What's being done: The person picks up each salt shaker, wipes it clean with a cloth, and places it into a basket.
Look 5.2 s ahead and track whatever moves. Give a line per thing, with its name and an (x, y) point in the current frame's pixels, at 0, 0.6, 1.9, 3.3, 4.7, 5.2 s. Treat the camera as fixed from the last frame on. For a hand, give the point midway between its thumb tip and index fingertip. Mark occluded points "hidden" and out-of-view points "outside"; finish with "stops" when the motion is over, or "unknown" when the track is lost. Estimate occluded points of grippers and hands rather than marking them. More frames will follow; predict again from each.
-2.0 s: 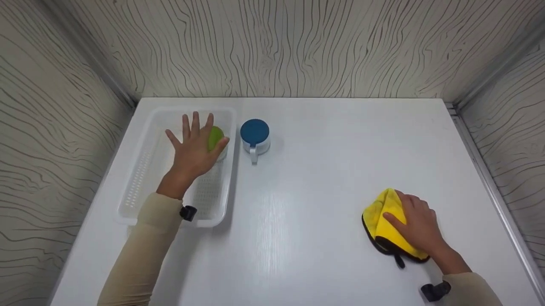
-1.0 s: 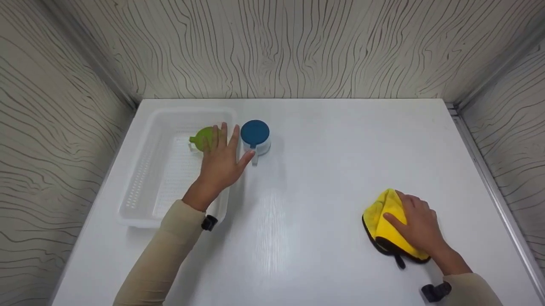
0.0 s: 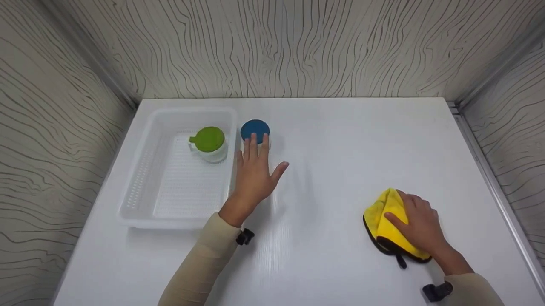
clear jar with blue lid: (256, 133) (256, 133) (257, 139) (262, 144) (281, 147) (293, 150)
left hand: (283, 157) (273, 159) (257, 153) (257, 156) (273, 158) (283, 161)

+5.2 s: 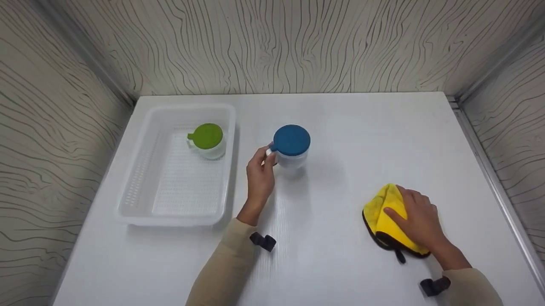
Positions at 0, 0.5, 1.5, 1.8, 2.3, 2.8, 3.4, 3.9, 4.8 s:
clear jar with blue lid: (291, 146) (298, 150) (312, 160) (318, 161) (325, 161) (336, 162) (346, 160) stops
yellow cloth with dark trim: (391, 220) (391, 220) (391, 218) (391, 214) (388, 219) (367, 227) (348, 211) (348, 204) (350, 203)
left hand: (282, 157) (288, 159) (300, 166) (305, 167) (312, 166) (322, 166) (330, 169) stops
right hand: (397, 205) (398, 205) (405, 198) (406, 199) (400, 203) (373, 210) (346, 196) (340, 187) (343, 186)

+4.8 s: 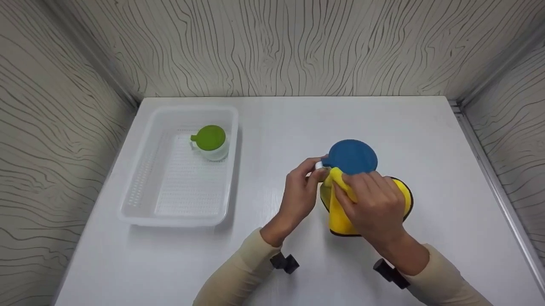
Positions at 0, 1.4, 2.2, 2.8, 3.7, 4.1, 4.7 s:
clear jar with blue lid: (351, 161) (347, 171) (346, 172) (342, 169) (344, 166) (348, 165) (351, 165)
yellow cloth with dark trim: (353, 206) (379, 206) (385, 193) (390, 187) (355, 220) (348, 213) (349, 209)
right hand: (346, 188) (381, 192) (388, 172) (399, 168) (356, 200) (338, 196) (343, 193)

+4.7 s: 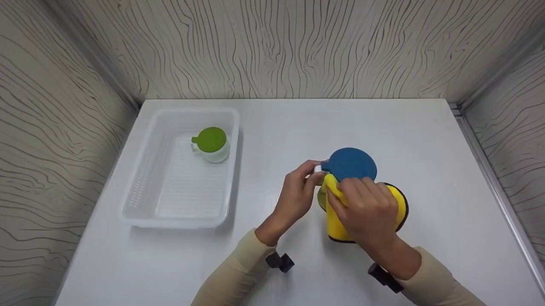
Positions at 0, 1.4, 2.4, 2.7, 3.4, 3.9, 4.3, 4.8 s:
clear jar with blue lid: (351, 167) (337, 168) (341, 172) (340, 172) (345, 176) (346, 177) (348, 178) (351, 179)
yellow cloth with dark trim: (349, 211) (375, 205) (382, 190) (387, 195) (385, 189) (381, 177) (380, 169) (362, 147)
left hand: (334, 176) (321, 171) (324, 173) (324, 173) (328, 176) (328, 177) (331, 177) (334, 177)
right hand: (343, 195) (375, 185) (389, 170) (389, 178) (386, 172) (375, 158) (362, 151) (342, 151)

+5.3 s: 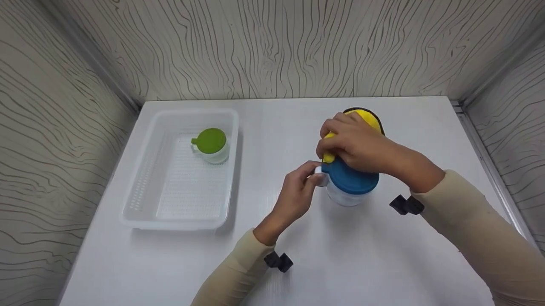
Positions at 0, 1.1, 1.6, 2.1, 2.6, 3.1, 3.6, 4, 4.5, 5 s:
yellow cloth with dark trim: (359, 132) (385, 159) (394, 180) (399, 200) (401, 196) (394, 179) (382, 165) (369, 147) (360, 134) (377, 148)
right hand: (330, 161) (367, 153) (381, 167) (389, 186) (389, 186) (381, 167) (365, 154) (348, 155) (335, 163) (350, 155)

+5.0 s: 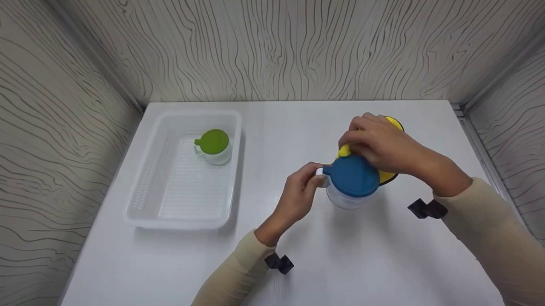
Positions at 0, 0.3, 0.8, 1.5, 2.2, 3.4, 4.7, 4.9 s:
yellow cloth with dark trim: (378, 150) (387, 163) (396, 179) (400, 195) (392, 175) (363, 137) (395, 180) (394, 177)
right hand: (351, 156) (366, 156) (382, 167) (387, 186) (378, 163) (339, 163) (378, 166) (378, 163)

